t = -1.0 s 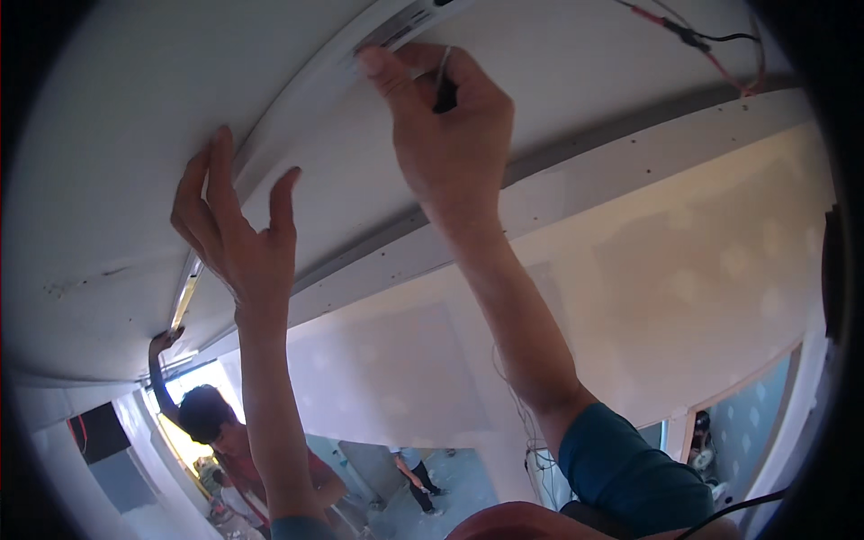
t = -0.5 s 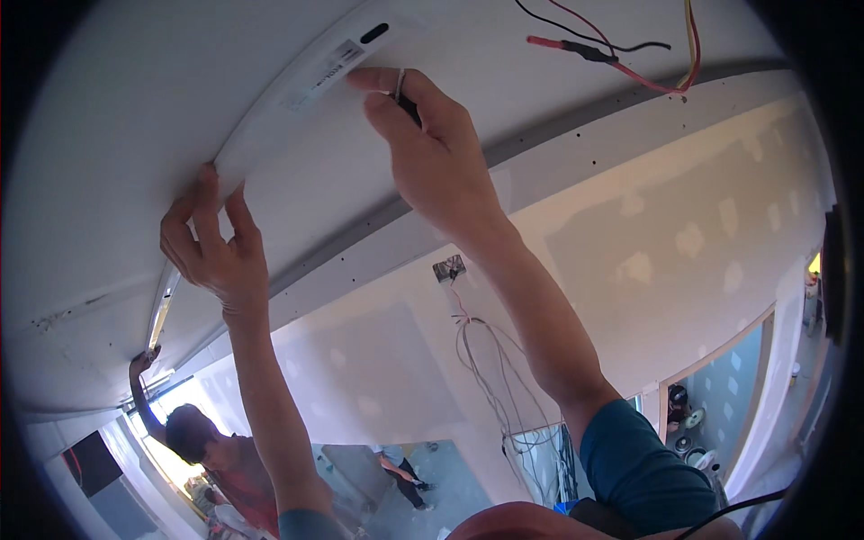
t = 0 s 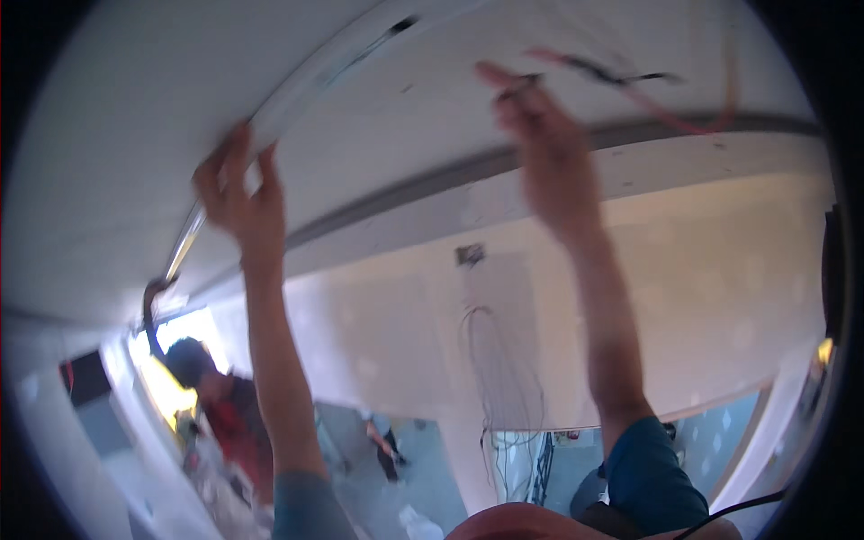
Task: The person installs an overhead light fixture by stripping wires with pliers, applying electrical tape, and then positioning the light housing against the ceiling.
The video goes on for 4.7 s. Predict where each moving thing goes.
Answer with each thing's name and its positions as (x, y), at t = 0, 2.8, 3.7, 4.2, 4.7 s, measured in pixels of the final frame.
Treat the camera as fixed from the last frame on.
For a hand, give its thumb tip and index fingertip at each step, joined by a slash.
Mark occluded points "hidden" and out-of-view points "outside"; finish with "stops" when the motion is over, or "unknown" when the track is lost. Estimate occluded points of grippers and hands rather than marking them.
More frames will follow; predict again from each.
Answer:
long white light housing: (223, 173) (219, 216) (224, 220) (214, 218) (199, 216)
small black-handled screwdriver: (524, 84) (185, 250) (199, 254) (195, 249) (197, 262)
left hand: (272, 141)/(249, 124) (228, 156)/(239, 124) (213, 166)/(260, 118) (206, 178)/(242, 112) (203, 172)/(246, 107)
right hand: (500, 104)/(485, 72) (194, 232)/(185, 229) (193, 243)/(186, 244) (193, 238)/(183, 239) (193, 250)/(187, 250)

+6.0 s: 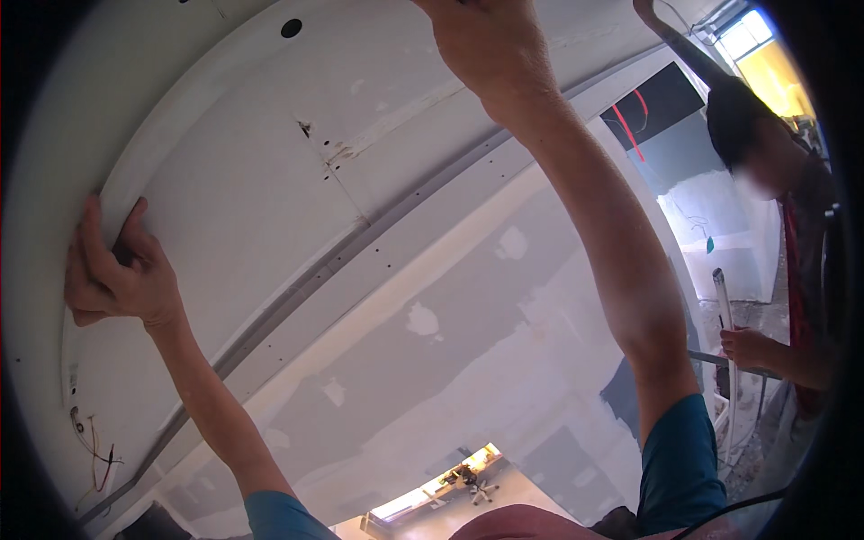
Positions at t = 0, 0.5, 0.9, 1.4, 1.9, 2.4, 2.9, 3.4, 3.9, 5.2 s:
long white light housing: (252, 47) (247, 53) (262, 61) (276, 119) (275, 122) (266, 117) (257, 124) (233, 127) (214, 127) (199, 129)
small black-handled screwdriver: (424, 14) (386, 34) (369, 47) (390, 97) (384, 84) (376, 83) (364, 87) (333, 96) (330, 89) (362, 96)
left hand: (137, 195)/(96, 202) (136, 196)/(95, 206) (141, 206)/(97, 221) (178, 251)/(145, 258) (183, 235)/(152, 243) (184, 236)/(145, 242) (180, 238)/(142, 247) (169, 239)/(130, 247) (161, 221)/(130, 223) (254, 128)/(224, 94)
right hand: outside (339, 24)/(344, 19) (314, 44)/(323, 46) (334, 109)/(351, 86) (337, 96)/(342, 79) (329, 98)/(334, 81) (319, 98)/(323, 85) (284, 113)/(297, 94) (285, 98)/(291, 90) (309, 58)/(324, 67)

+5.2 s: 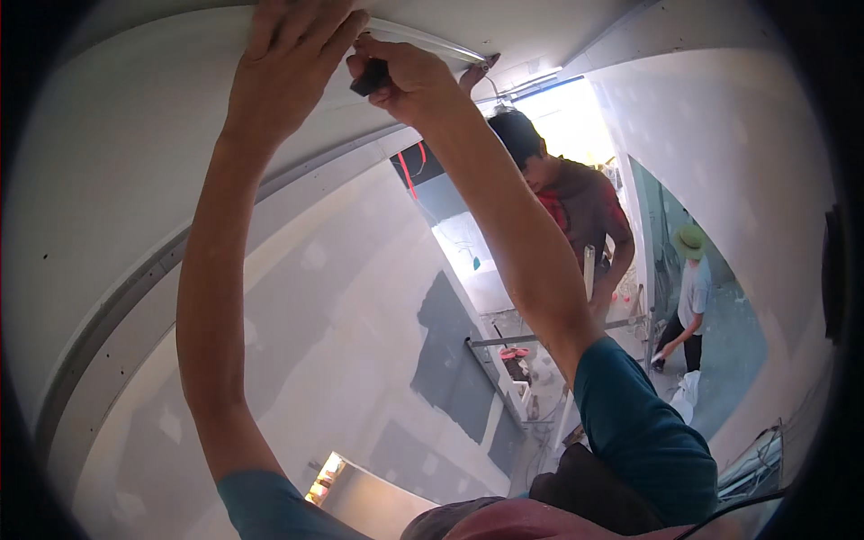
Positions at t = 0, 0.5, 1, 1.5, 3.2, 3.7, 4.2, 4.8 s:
long white light housing: (290, 19) (316, 18) (453, 56) (330, 19) hidden hidden hidden hidden
small black-handled screwdriver: (370, 76) (366, 74) (358, 58) (386, 69) hidden hidden hidden hidden
left hand: (337, 51)/(347, 19) (333, 47)/(368, 14) (339, 51)/(367, 19) (350, 45)/(378, 1) unknown
right hand: (361, 37)/(357, 47) (362, 39)/(356, 51) (367, 27)/(374, 38) (363, 41)/(356, 43) (519, 229)/(525, 250) (572, 333)/(576, 349) (574, 360)/(580, 372) (551, 353)/(558, 362)

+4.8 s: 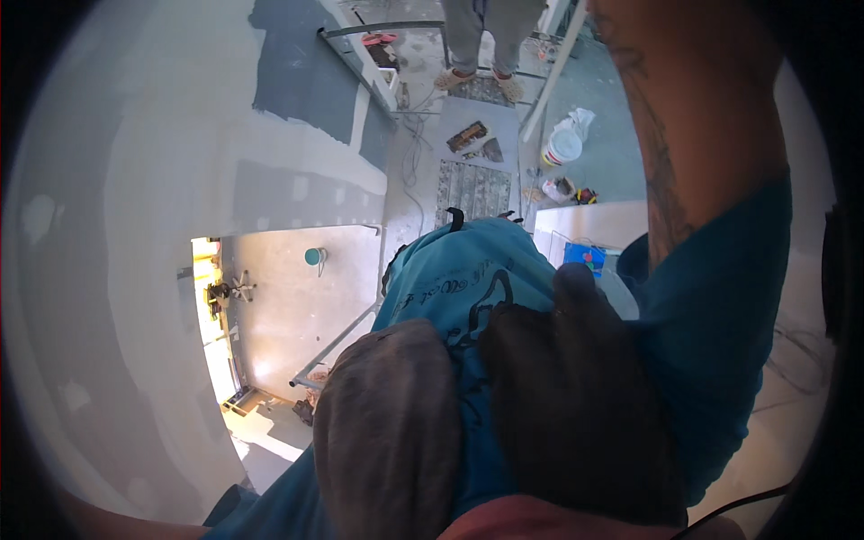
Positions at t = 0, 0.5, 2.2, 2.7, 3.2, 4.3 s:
left hand: (208, 399)/(199, 387) (261, 457)/(248, 450) unknown
right hand: (463, 58)/(472, 72) (424, 50)/(437, 58) unknown

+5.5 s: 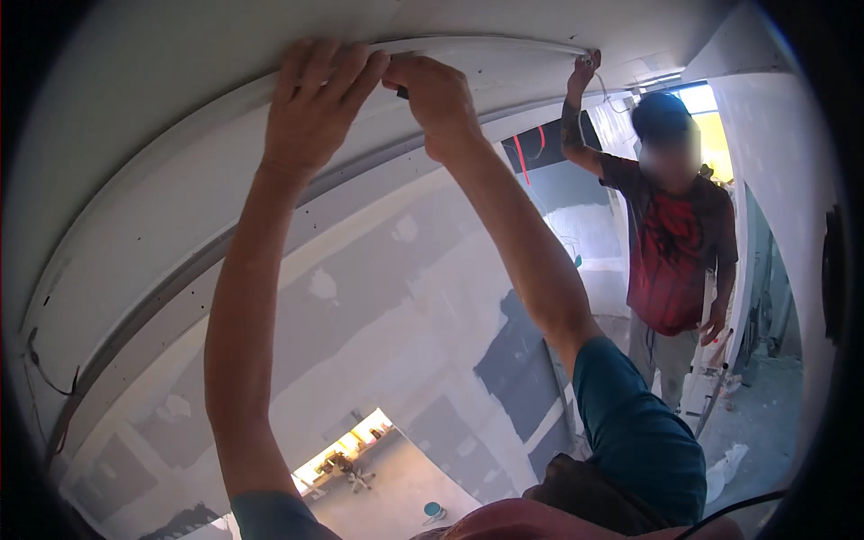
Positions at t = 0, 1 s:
long white light housing: (337, 57) (360, 44)
small black-handled screwdriver: (402, 90) (424, 75)
left hand: (351, 81)/(384, 56) (358, 65)/(392, 47)

